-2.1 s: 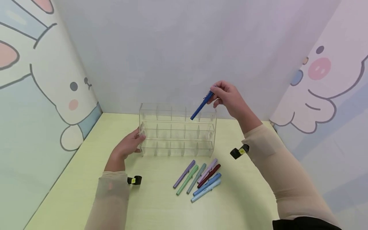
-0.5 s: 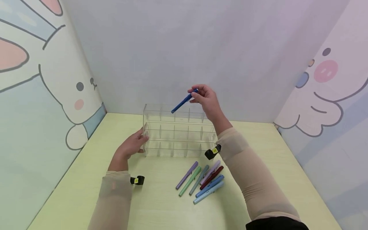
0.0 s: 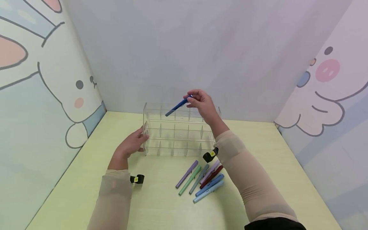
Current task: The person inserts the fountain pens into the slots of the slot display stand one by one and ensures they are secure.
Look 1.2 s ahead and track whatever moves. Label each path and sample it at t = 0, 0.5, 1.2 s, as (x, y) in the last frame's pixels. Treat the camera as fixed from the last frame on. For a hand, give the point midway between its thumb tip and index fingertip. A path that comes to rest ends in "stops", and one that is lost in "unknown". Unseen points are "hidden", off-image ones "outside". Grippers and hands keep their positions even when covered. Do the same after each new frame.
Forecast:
right hand: (188, 95) (184, 100) (182, 101)

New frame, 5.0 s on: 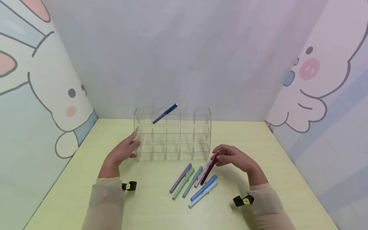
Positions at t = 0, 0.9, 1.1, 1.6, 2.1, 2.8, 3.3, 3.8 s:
dark red fountain pen: (210, 169) (217, 156) (218, 156) (219, 155) (217, 157) (211, 154) (203, 123) (193, 102)
right hand: (217, 157) (222, 145) (222, 144) (223, 140) (222, 143) (217, 140) (212, 109) (206, 89)

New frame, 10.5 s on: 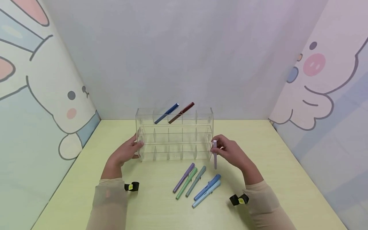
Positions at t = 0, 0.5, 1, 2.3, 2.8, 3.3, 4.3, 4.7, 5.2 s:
pale lilac fountain pen: (215, 154) (218, 148) (222, 138) (218, 115) (209, 99) (207, 100) (196, 113) stops
right hand: (212, 148) (218, 138) (231, 130) (225, 100) (212, 84) (215, 87) (205, 103) (208, 101) (229, 105)

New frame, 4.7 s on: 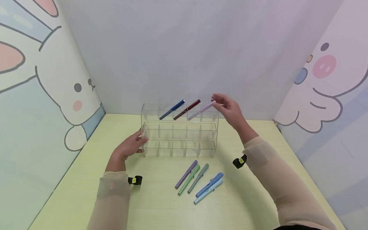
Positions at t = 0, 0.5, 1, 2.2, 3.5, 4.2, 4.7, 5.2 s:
medium blue fountain pen: (209, 185) (209, 185) (209, 185) (208, 183) (210, 162) (211, 164) (211, 161) (211, 151)
right hand: (215, 99) (236, 104) (219, 141) (219, 178) (211, 155) (210, 155) (213, 151) (219, 141)

